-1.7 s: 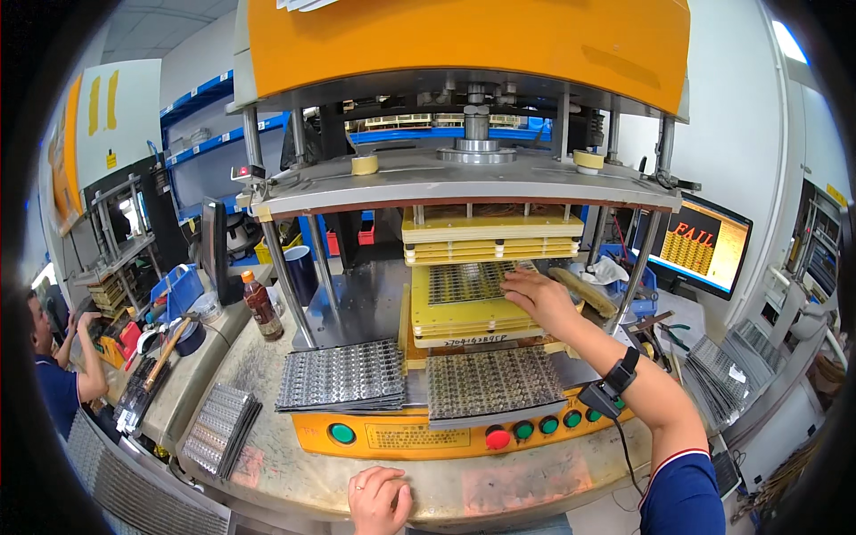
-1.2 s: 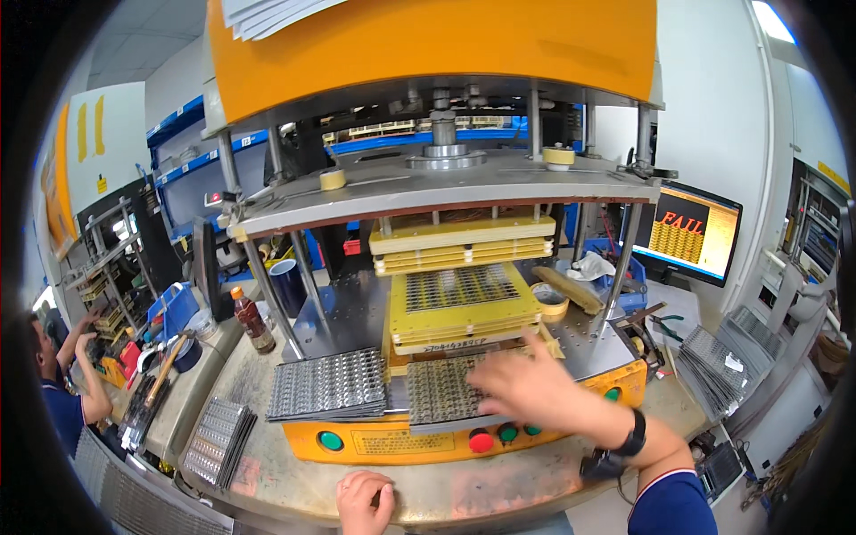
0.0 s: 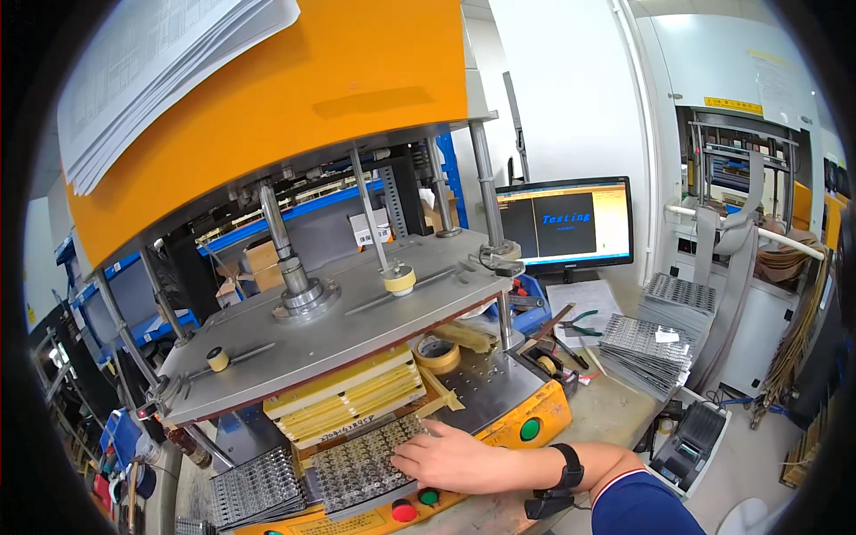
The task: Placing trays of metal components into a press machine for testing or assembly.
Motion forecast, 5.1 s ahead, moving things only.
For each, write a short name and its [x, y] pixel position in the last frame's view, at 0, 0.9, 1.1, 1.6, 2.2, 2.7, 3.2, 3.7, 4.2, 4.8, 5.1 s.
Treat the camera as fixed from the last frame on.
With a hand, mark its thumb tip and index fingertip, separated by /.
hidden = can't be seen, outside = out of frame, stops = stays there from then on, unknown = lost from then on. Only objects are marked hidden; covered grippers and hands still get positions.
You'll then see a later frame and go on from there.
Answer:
perforated metal component panel: [339, 368] [339, 368] [339, 370] [287, 394] [259, 488] stops
perforated metal component panel: [372, 463] [372, 463] [372, 463] [364, 451] [338, 365] stops
left hand: outside [319, 497]/[317, 496] [323, 393]/[314, 377] [259, 433]/[259, 409] outside outside outside outside outside stops
right hand: [422, 486]/[397, 458] [433, 480]/[415, 464] [434, 476]/[409, 458] [433, 439]/[409, 426] [375, 368]/[366, 353] [376, 368]/[367, 353] [380, 380]/[375, 363] [408, 500]/[391, 483] [422, 483]/[378, 461] [416, 481]/[393, 470] [413, 479]/[380, 464]

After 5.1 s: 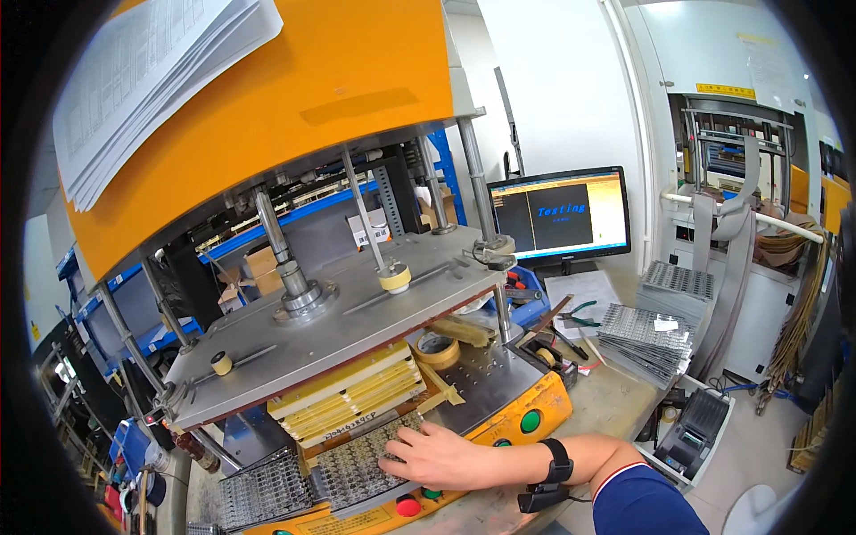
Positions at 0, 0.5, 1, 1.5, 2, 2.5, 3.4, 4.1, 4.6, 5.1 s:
perforated metal component panel: [340, 368] [340, 368] [340, 368] [340, 368] [340, 368] [340, 368] [340, 368] [340, 368] [339, 368] [371, 458]
small white printed slip: hidden hidden hidden [695, 430] [694, 431] [690, 435] [565, 365] [585, 383] [599, 398] [544, 404]
left hand: outside outside outside outside outside outside outside outside [318, 389]/[311, 376] [351, 500]/[352, 474]
right hand: [417, 473]/[384, 460] [426, 470]/[412, 445] [514, 475]/[504, 453] [623, 443]/[619, 427] [698, 441]/[704, 425] [689, 439]/[692, 437] [566, 358]/[566, 362] [574, 372]/[577, 375] [604, 392]/[608, 392] [552, 385]/[553, 394]

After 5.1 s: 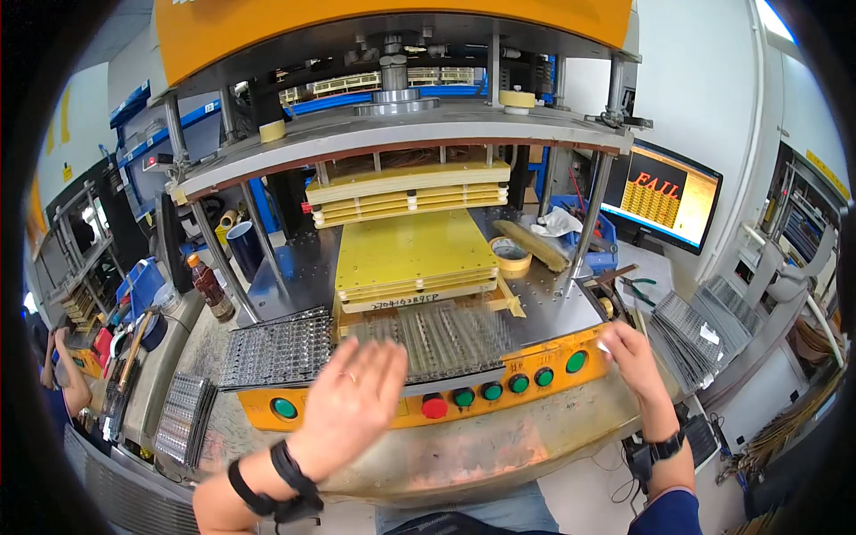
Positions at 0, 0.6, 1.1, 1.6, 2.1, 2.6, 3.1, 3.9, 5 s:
perforated metal component panel: [431, 340] [426, 360] [448, 344] [684, 326] [691, 327] stops
perforated metal component panel: [423, 347] [423, 347] [423, 347] [423, 347] [423, 347] [423, 347] [413, 340] [411, 238] [412, 243]
small white printed slip: [603, 346] [449, 343] [508, 327] [711, 331] stops
left hand: [382, 382]/[396, 353] [393, 417]/[405, 391] [261, 409]/[246, 370] [279, 490]/[273, 483] [357, 465]/[351, 463] [356, 463]/[352, 463] [359, 463]/[353, 464] [360, 461]/[356, 462] [326, 444]/[309, 433]
right hand: [604, 336]/[599, 345] [449, 356]/[455, 341] [497, 375]/[480, 348] [689, 344]/[695, 332] [476, 391]/[467, 354] [467, 385]/[444, 351] [474, 348]/[459, 327] [443, 253]/[437, 235] [451, 396]/[428, 365]

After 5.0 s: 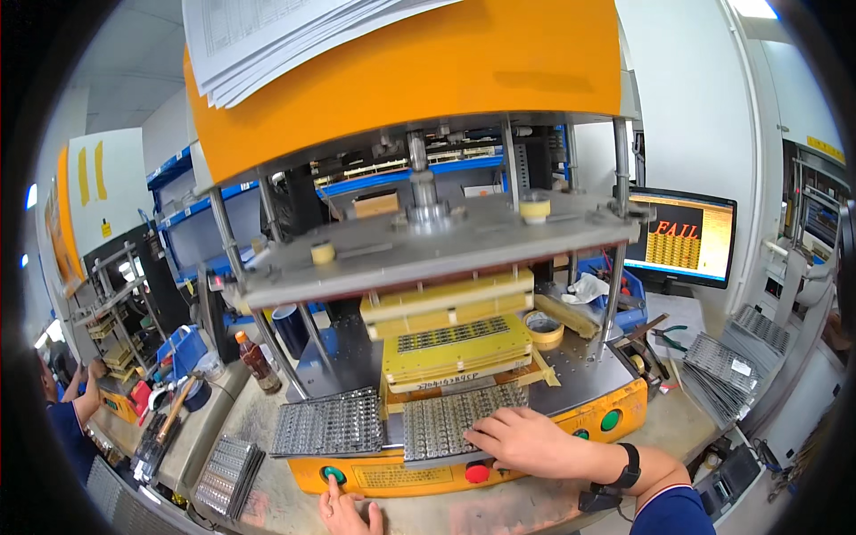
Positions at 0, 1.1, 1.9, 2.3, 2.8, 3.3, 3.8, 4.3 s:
small white printed slip: hidden hidden hidden hidden [732, 477] [727, 484] [713, 484] [656, 374]
left hand: [374, 505]/[359, 495] [364, 505]/[354, 502] [429, 527]/[428, 523] [423, 521]/[419, 518] [415, 515]/[414, 510] stops
right hand: [495, 460]/[473, 433] [496, 454]/[479, 427] [494, 451]/[489, 422] [575, 472]/[578, 444] [635, 463]/[644, 461] [734, 493]/[738, 482] [708, 491]/[708, 492] [654, 365]/[655, 367]

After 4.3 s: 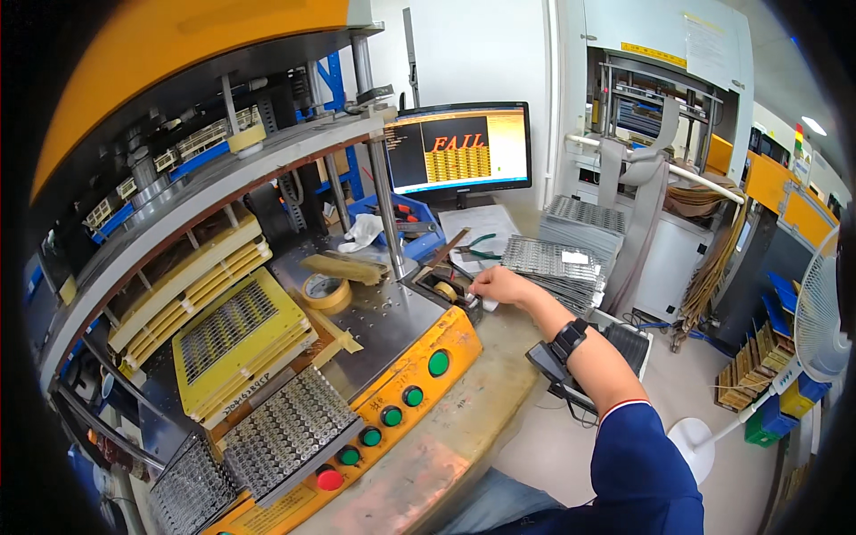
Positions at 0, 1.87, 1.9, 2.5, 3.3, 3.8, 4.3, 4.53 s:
perforated metal component panel: [226, 329] [280, 443] [282, 446] [292, 442] [537, 255] [546, 267] stops
small white printed slip: [472, 297] [409, 364] [392, 377] [294, 422] [557, 253] [570, 265] stops
left hand: outside [297, 489]/[281, 459] [308, 498]/[291, 469] [316, 500]/[299, 474] outside outside outside outside
right hand: [469, 285]/[472, 287] [416, 342]/[424, 348] [395, 353]/[404, 355] [317, 422]/[314, 402] [555, 268]/[554, 257] [356, 440]/[322, 415] [347, 439]/[312, 421] [349, 432]/[313, 417]

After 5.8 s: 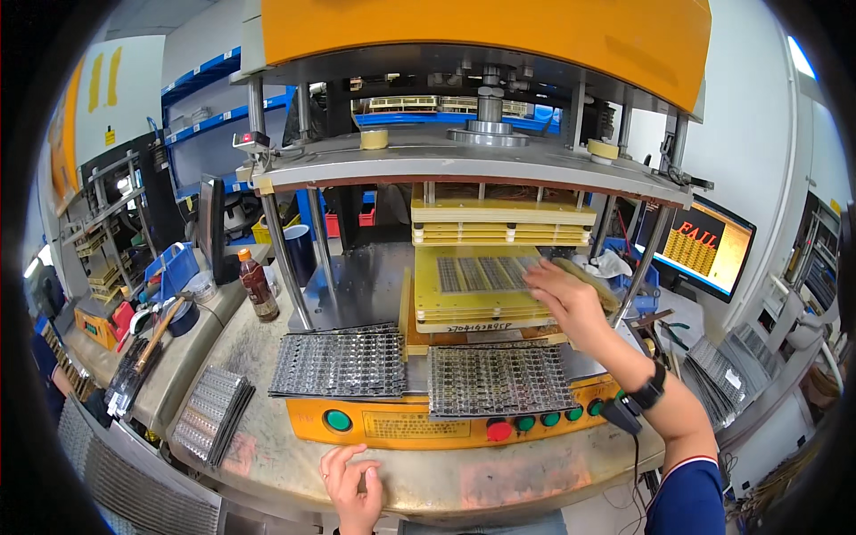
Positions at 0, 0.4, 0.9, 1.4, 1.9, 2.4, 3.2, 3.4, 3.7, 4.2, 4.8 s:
perforated metal component panel: [490, 273] [481, 266] [482, 266] [482, 266] [487, 270] [487, 270] [487, 270] [487, 270] [487, 270] [487, 270] [446, 277]
right hand: [536, 298]/[529, 279] [513, 286]/[509, 269] [513, 286]/[509, 269] [513, 285]/[510, 268] [512, 303]/[513, 276] [511, 418]/[496, 395] [520, 424]/[507, 385] [520, 423]/[507, 387] [521, 424]/[508, 387] [530, 421]/[515, 390] [564, 374]/[550, 354]

